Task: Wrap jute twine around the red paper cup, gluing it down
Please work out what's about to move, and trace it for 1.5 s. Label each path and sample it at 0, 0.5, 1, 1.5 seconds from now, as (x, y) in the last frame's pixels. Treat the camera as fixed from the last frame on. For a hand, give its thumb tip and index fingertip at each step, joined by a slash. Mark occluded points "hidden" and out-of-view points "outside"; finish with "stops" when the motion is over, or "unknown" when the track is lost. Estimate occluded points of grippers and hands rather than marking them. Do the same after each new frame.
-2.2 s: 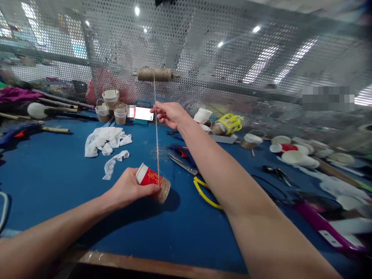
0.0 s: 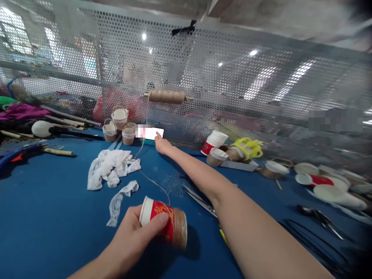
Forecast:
red paper cup: (164, 222) (163, 222) (170, 225) (170, 230)
blue hot glue gun: (200, 183) (200, 183) (204, 186) (219, 184)
left hand: (170, 211)/(171, 223) (170, 213)/(171, 226) (174, 226)/(175, 228) (173, 230)/(173, 232)

